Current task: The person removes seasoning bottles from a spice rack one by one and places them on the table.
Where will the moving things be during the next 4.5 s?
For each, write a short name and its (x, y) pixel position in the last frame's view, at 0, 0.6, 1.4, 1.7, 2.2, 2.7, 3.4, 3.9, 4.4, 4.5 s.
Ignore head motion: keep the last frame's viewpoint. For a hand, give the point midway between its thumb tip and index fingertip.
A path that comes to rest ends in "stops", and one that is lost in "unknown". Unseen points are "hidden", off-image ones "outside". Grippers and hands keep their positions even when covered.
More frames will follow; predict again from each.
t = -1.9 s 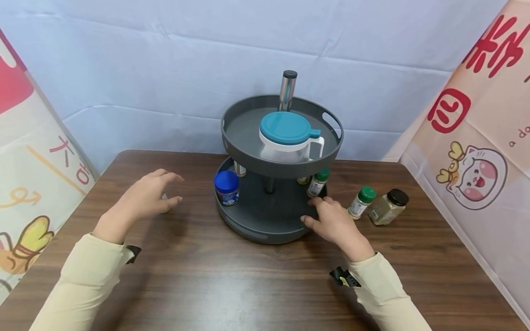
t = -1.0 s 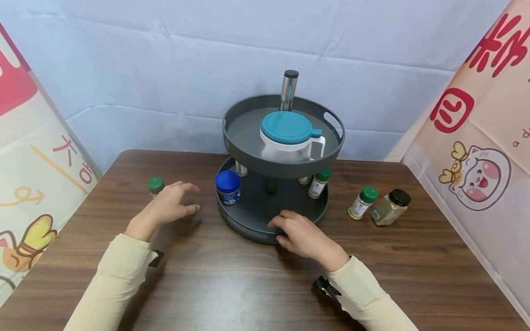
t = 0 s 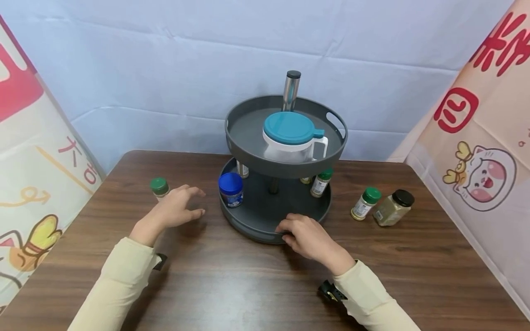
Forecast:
blue-lidded jar: (231, 189) (235, 199) (245, 207) (248, 210) (251, 211) stops
green-capped seasoning bottle: (243, 168) (237, 169) (233, 175) stops
left hand: (211, 202) (224, 217) (243, 245) (251, 251) (256, 253) (257, 246) (262, 234) (267, 222) (266, 213) (265, 212)
right hand: (286, 234) (304, 232) (320, 226) (324, 221) (326, 219) (330, 206) (335, 204) (334, 211) stops

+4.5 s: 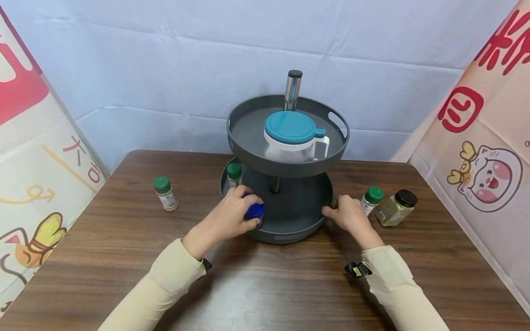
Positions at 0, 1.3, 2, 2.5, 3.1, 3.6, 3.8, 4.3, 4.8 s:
blue-lidded jar: (253, 210) (254, 211) (259, 208) (260, 207) (250, 206) (228, 203) (220, 202) (209, 202) (202, 201)
left hand: (266, 211) (267, 210) (273, 206) (274, 205) (264, 204) (243, 202) (235, 201) (223, 200) (216, 197)

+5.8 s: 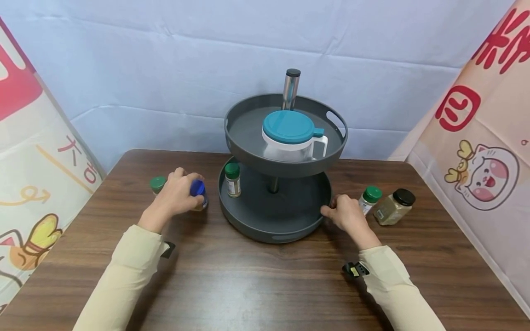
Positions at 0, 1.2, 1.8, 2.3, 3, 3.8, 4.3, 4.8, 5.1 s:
left hand: (209, 188) (208, 185) (207, 185) (209, 186) (214, 195) (212, 213) (211, 219) (212, 219) (219, 223)
right hand: (334, 212) (334, 212) (334, 211) (332, 212) (320, 213) (281, 229) (279, 232) (280, 233) (287, 233)

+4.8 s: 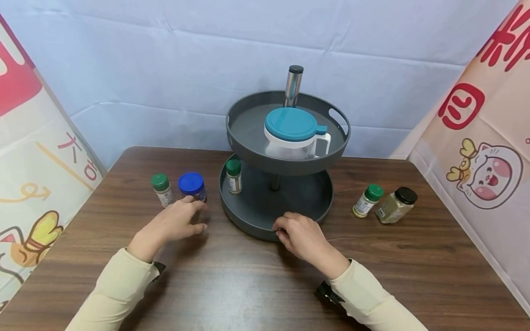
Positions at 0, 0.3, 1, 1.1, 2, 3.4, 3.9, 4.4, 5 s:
green-capped seasoning bottle: (234, 177) (235, 180) (236, 187) (237, 188) (244, 198) stops
left hand: (213, 217) (220, 221) (238, 232) (240, 233) (254, 241) (238, 228) (226, 221) (220, 216) (218, 217)
right hand: (282, 231) (289, 231) (304, 230) (306, 230) (322, 222) (299, 227) (286, 229) (279, 231) (279, 232)

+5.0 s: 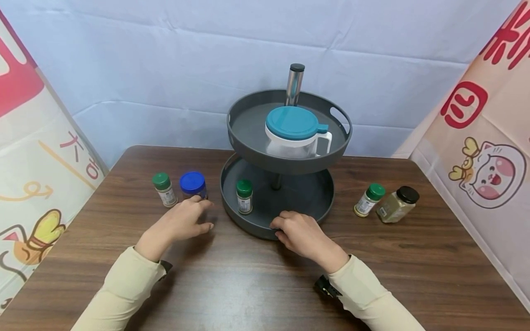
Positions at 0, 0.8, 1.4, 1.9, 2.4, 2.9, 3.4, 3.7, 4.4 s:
green-capped seasoning bottle: (244, 197) (248, 199) (255, 204) (263, 208) (271, 211) stops
left hand: (219, 216) (230, 226) (240, 233) (251, 237) (261, 245) (263, 245) (259, 243) (252, 238) (239, 230)
right hand: (280, 231) (287, 231) (301, 230) (312, 227) (321, 223) (321, 221) (320, 219) (319, 216) (331, 199)

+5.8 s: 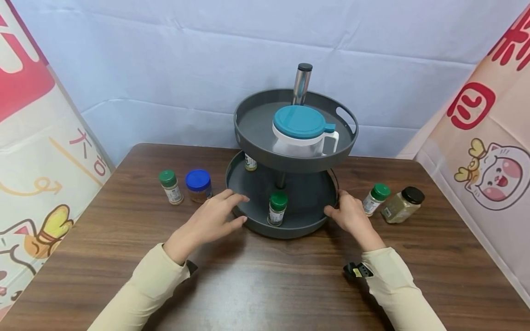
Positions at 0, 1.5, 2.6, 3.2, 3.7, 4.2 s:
green-capped seasoning bottle: (277, 208) (278, 210) (280, 209) (279, 208) (271, 207) (260, 204)
left hand: (254, 209) (292, 204) (293, 202) (292, 200) (285, 198) (273, 196)

